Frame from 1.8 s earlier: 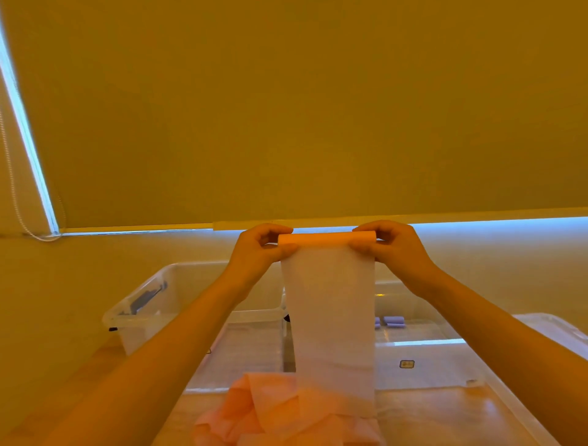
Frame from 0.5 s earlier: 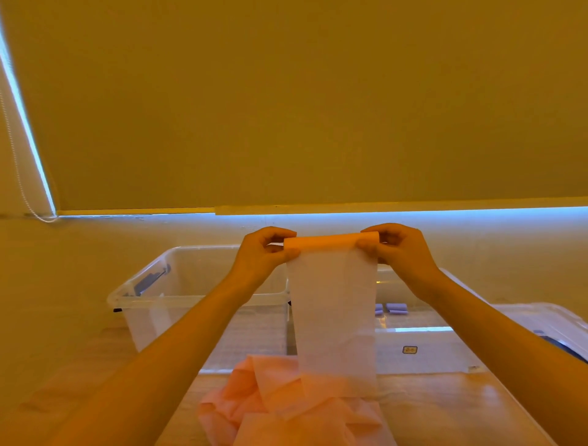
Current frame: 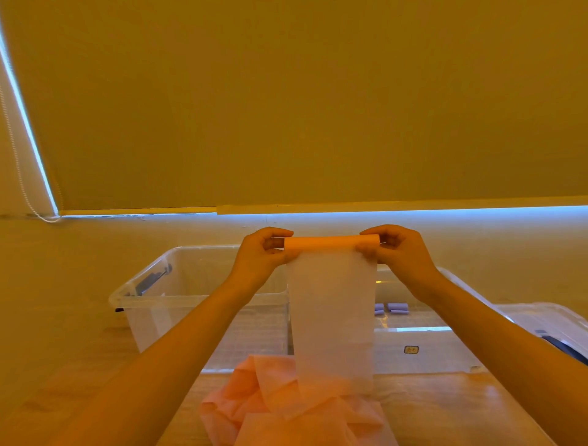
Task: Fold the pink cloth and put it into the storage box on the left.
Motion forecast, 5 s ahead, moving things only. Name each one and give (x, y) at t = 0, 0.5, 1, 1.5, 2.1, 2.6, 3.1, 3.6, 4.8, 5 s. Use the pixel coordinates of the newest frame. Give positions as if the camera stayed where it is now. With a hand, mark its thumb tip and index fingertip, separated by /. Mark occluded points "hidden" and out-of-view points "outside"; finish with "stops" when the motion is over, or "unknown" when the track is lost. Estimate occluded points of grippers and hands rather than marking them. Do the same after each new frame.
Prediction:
pink cloth strip: (332, 294) (337, 295) (336, 295) (336, 290) (331, 288) (330, 286) (330, 281) (331, 279) (328, 273) (327, 271)
left hand: (296, 246)/(292, 231) (298, 249)/(296, 235) (300, 251)/(297, 236) (300, 252)/(299, 237) (298, 251)/(297, 237) (297, 247)/(294, 236) (297, 244)/(293, 236) (297, 247)/(297, 238) stops
right hand: (361, 242)/(361, 233) (364, 242)/(363, 236) (363, 245)/(364, 236) (365, 243)/(365, 238) (362, 248)/(362, 239) (360, 250)/(362, 237) (362, 250)/(364, 239) (361, 255)/(362, 238) (359, 250)/(358, 242) (356, 254)/(357, 241)

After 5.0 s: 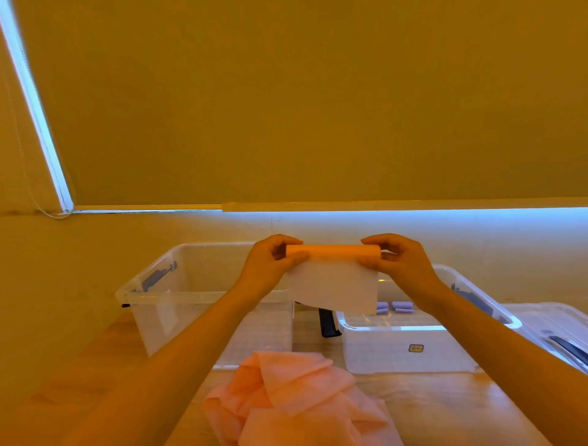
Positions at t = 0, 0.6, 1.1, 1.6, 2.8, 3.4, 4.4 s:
pink cloth strip: (333, 269) (332, 265) (332, 267) (331, 264) (330, 264) (330, 261) (303, 264)
left hand: (305, 250)/(303, 240) (308, 259)/(305, 243) (311, 263)/(307, 251) (308, 259)/(308, 247) (310, 273)/(307, 255) (309, 268)/(306, 246) (286, 283)/(290, 260)
right hand: (361, 251)/(362, 239) (358, 252)/(359, 244) (356, 257)/(358, 243) (356, 262)/(357, 246) (353, 261)/(354, 244) (352, 261)/(355, 245) (313, 265)/(315, 240)

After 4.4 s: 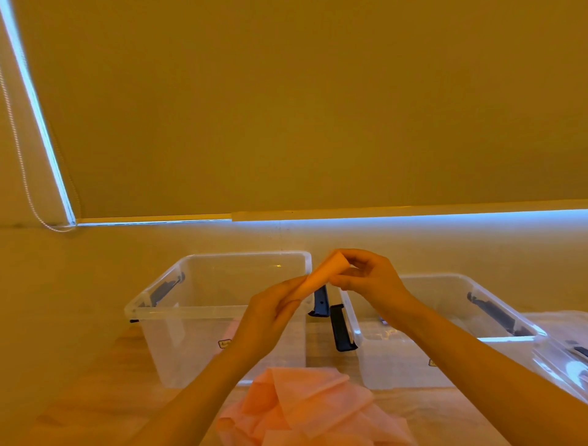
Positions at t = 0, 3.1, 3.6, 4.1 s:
pink cloth strip: (319, 277) hidden hidden (238, 337)

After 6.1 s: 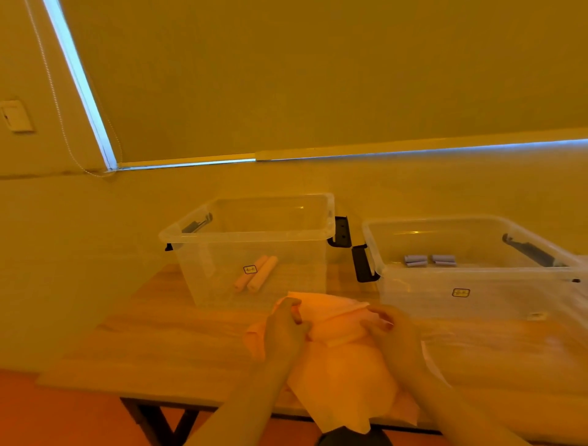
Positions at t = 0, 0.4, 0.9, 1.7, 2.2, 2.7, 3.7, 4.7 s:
pink cloth strip: (335, 345) (330, 349) (320, 342) (315, 266) (278, 171) (288, 277) (339, 396) (339, 402)
left hand: (310, 319)/(300, 297) (288, 318)/(282, 294) (274, 319)/(271, 297) (262, 168)/(263, 163) outside (263, 201)/(264, 193) (302, 383)/(302, 377) (304, 366)/(301, 347)
right hand: (362, 322)/(365, 308) (365, 305)/(368, 293) (347, 326)/(340, 320) (354, 149)/(355, 141) (341, 0)/outside (347, 203)/(346, 198) (382, 363)/(380, 357) (368, 357)/(365, 339)

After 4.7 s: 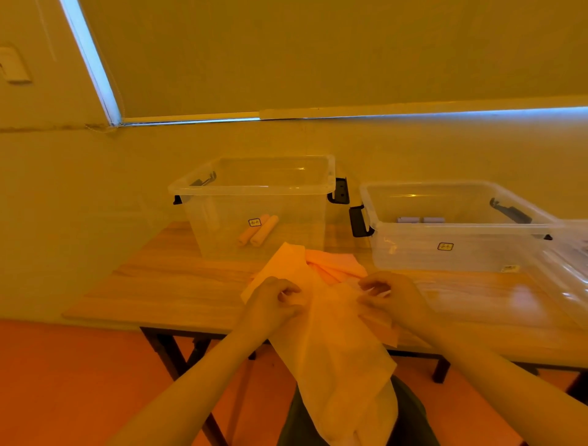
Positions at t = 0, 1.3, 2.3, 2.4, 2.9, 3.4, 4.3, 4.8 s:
pink cloth strip: (333, 331) (329, 349) (325, 306) (328, 288) (331, 293) (328, 288) (327, 306) (328, 313)
left hand: (303, 303)/(301, 288) (284, 340)/(263, 310) (263, 198)/(250, 176) (273, 175)/(259, 153) (290, 215)/(281, 203) (274, 175)/(259, 166) (288, 248)/(280, 244) (296, 282)/(289, 269)
right hand: (359, 296)/(358, 282) (360, 330)/(358, 307) (363, 224)/(367, 212) (370, 203)/(376, 190) (371, 237)/(371, 226) (371, 207)/(376, 193) (354, 257)/(357, 248) (368, 279)/(370, 268)

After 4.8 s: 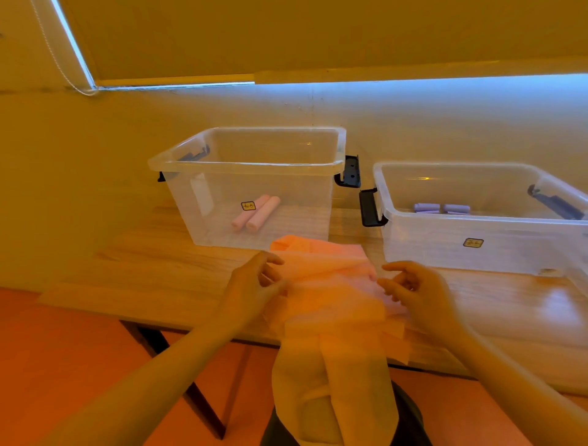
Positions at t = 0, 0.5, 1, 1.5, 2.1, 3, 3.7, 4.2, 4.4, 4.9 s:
pink cloth strip: (329, 317) (335, 332) (337, 333) (339, 337) (339, 340) (339, 338) (339, 337) (339, 338) (339, 336) (339, 333)
left hand: (293, 279)/(286, 264) (305, 328)/(305, 321) (308, 351)/(312, 334) (306, 345)/(306, 343) (301, 337)/(302, 338) (306, 344)/(306, 340) (305, 327)/(306, 323) (306, 336)/(307, 328) (303, 327)/(308, 319) (297, 327)/(301, 322)
right hand: (378, 279)/(381, 265) (377, 316)/(380, 300) (380, 306)/(386, 296) (382, 348)/(381, 332) (386, 333)/(380, 331) (384, 343)/(376, 335) (384, 331)/(378, 326) (383, 341)/(373, 330) (381, 333)/(371, 325) (384, 330)/(378, 322)

